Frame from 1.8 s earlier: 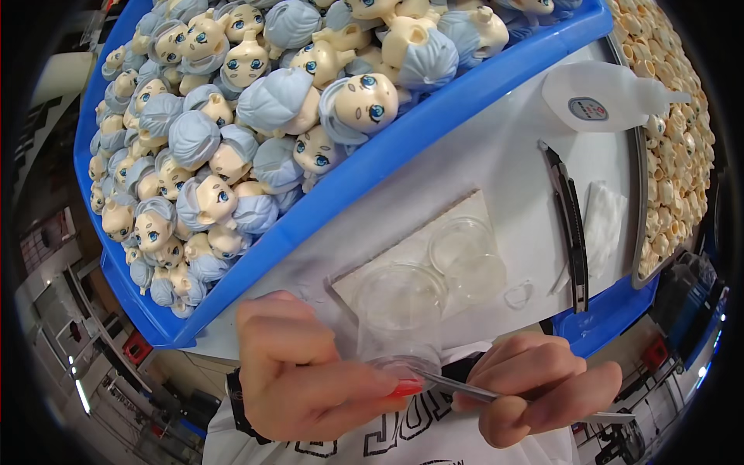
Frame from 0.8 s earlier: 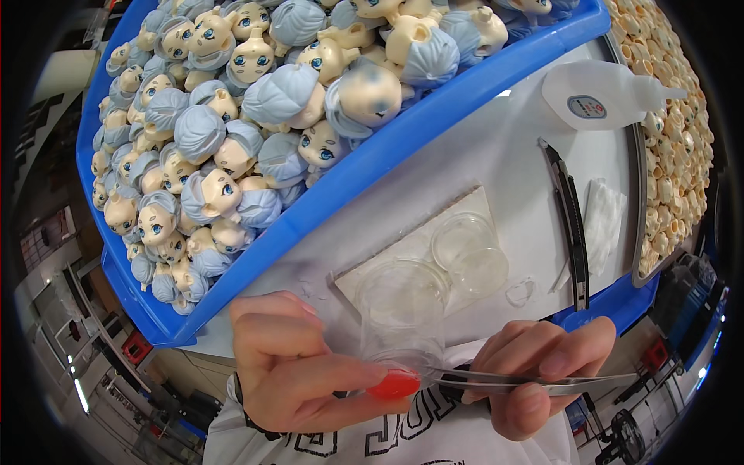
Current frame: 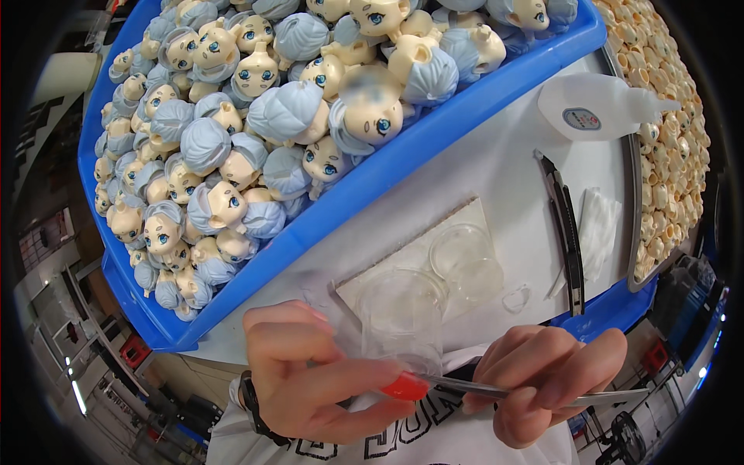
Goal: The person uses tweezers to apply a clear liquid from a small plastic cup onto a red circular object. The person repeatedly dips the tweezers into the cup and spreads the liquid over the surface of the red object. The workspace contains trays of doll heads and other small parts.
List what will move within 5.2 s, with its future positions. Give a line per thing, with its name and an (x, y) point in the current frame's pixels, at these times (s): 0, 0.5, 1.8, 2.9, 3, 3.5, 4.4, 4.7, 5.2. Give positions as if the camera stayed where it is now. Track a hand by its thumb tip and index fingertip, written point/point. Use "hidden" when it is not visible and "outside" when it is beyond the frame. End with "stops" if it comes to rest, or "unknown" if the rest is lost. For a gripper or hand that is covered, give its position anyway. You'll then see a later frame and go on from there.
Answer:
metal tweezers: (535, 396) (528, 396) (515, 402) (516, 401) (515, 401) (526, 394) (561, 380) (537, 385) (530, 386)
left hand: (412, 390)/(391, 365) (403, 392)/(379, 378) (399, 390)/(379, 375) (394, 389)/(384, 377) (392, 389)/(383, 377) (393, 385)/(384, 374) (410, 388)/(378, 380) (414, 393)/(378, 383) (416, 391)/(386, 379)
right hand: (506, 397)/(568, 369) (498, 396)/(563, 372) (484, 396)/(546, 391) (459, 411)/(543, 394) (461, 413)/(543, 395) (490, 409)/(556, 373) (574, 388)/(605, 349) (533, 399)/(574, 352) (521, 383)/(568, 362)

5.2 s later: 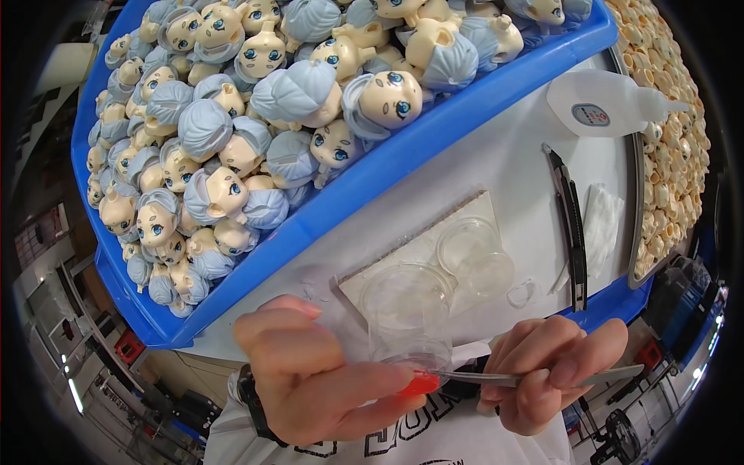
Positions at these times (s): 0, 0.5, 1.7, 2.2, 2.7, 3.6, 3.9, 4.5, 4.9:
metal tweezers: (536, 380) (533, 386) (529, 392) (523, 392) (527, 392) (526, 379) (528, 374) (536, 379) (540, 384)
right hand: (526, 377)/(573, 356) (507, 383)/(567, 368) (508, 417)/(561, 393) (486, 380)/(559, 383) (495, 400)/(556, 370) (528, 388)/(560, 340) (532, 379)/(562, 333) (522, 376)/(572, 355) (541, 398)/(580, 351)

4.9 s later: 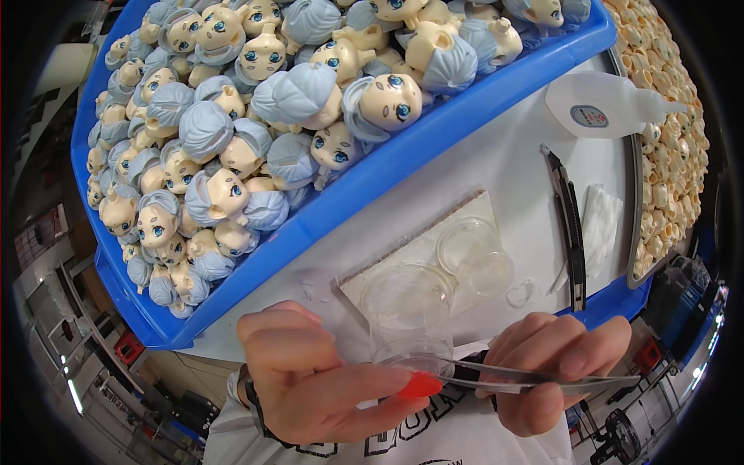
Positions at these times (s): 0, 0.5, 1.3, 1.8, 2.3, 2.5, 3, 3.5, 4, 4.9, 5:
metal tweezers: (538, 382) (536, 378) (537, 381) (540, 380) (548, 366) (548, 367) (547, 371) (543, 378) (549, 365) (559, 367) (558, 363)
left hand: (416, 388)/(396, 368) (419, 393)/(373, 380) (423, 394)/(382, 380) (422, 393)/(389, 379) (427, 393)/(406, 378) (426, 394)/(388, 388) (426, 392)/(412, 375) stops
right hand: (539, 397)/(578, 350) (542, 386)/(573, 338) (520, 373)/(572, 357) (524, 374)/(573, 354) (553, 373)/(582, 326) (543, 370)/(577, 324) (535, 369)/(579, 342) (530, 375)/(576, 347) (547, 367)/(584, 317) (548, 370)/(593, 329) (566, 362)/(602, 320)

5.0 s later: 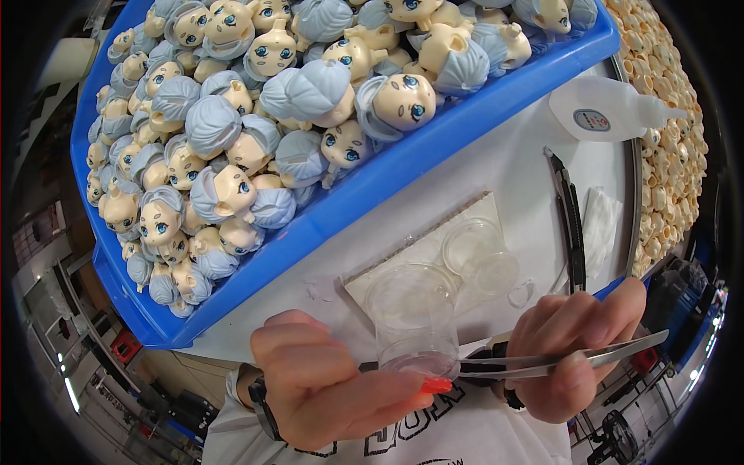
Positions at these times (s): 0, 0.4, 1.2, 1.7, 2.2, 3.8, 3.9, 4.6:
red round cap: (434, 385) (432, 387) (434, 394) (428, 387) (431, 385) (447, 392) (449, 397) (444, 390)
metal tweezers: (564, 363) (559, 367) (563, 370) (563, 376) (554, 433) (571, 440) (564, 453) (525, 462)
left hand: (429, 391)/(417, 375) (432, 392)/(417, 372) (428, 388)/(383, 384) (411, 399)/(395, 368) (395, 399)/(381, 395) (414, 410)/(410, 394) (416, 413)/(413, 398) (402, 401)/(399, 394)
right hand: (572, 361)/(606, 321) (556, 361)/(589, 318) (568, 382)/(600, 340) (566, 393)/(594, 342) outside/(579, 429) outside/(621, 415) outside/(615, 431) (496, 464)/outside

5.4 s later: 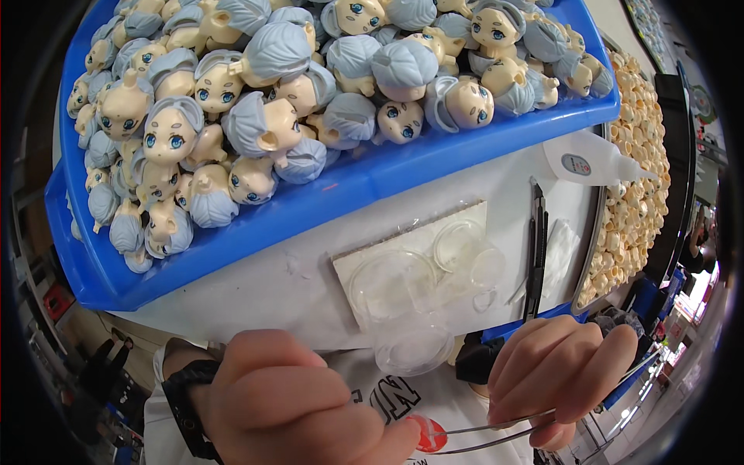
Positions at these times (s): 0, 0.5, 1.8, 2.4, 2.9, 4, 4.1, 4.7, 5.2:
red round cap: (427, 434) (419, 418) (409, 411) (409, 389) (415, 383) (414, 378) (413, 377) (416, 377) (422, 392)
metal tweezers: (549, 418) (543, 415) (535, 391) (534, 381) (522, 404) (528, 413) (532, 414) (534, 408) (556, 397)
left hand: (394, 435)/(423, 428) (390, 431)/(407, 421) (372, 415)/(393, 400) (396, 408)/(388, 390) (400, 403)/(390, 401) (396, 400)/(402, 401) (396, 399)/(399, 397) (392, 400)/(397, 397) (394, 405)/(405, 405)
right hand: (522, 447)/(572, 388) (510, 439)/(566, 386) (499, 413)/(539, 383) (506, 400)/(555, 372) (483, 421)/(542, 386) (484, 414)/(550, 402) (491, 416)/(555, 411) (513, 377)/(559, 399) (545, 416)/(591, 378)

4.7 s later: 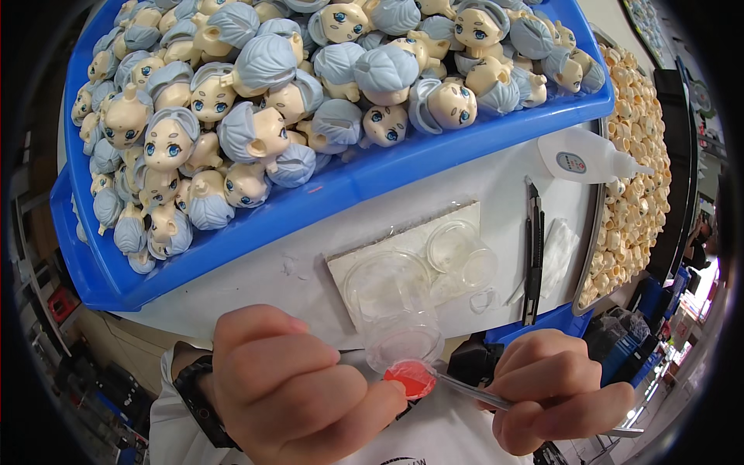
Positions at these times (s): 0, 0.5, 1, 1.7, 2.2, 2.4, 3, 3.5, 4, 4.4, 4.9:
red round cap: (410, 379) (415, 394) (404, 393) (409, 400) (430, 426) (450, 407) (429, 431) (421, 435) (410, 419) stops
metal tweezers: (529, 412) (551, 401) (531, 428) (502, 443) (509, 456) (522, 430) (504, 455) (500, 462) (498, 443) (476, 455) (476, 456)
left hand: (387, 401)/(390, 399) (388, 406)/(397, 406) (372, 404)/(389, 413) (394, 448)/(350, 374) (422, 460)/(398, 384) (380, 416)/(359, 343) (429, 449)/(407, 393) (414, 433)/(406, 397) (406, 406)/(402, 396) (399, 406)/(401, 389) (363, 383)/(384, 381)
right hand: (508, 380)/(554, 402) (538, 421)/(587, 382) (489, 447)/(536, 424) (474, 454)/outside outside (522, 448)/(551, 436) outside outside outside/(526, 451) outside (463, 461)/outside

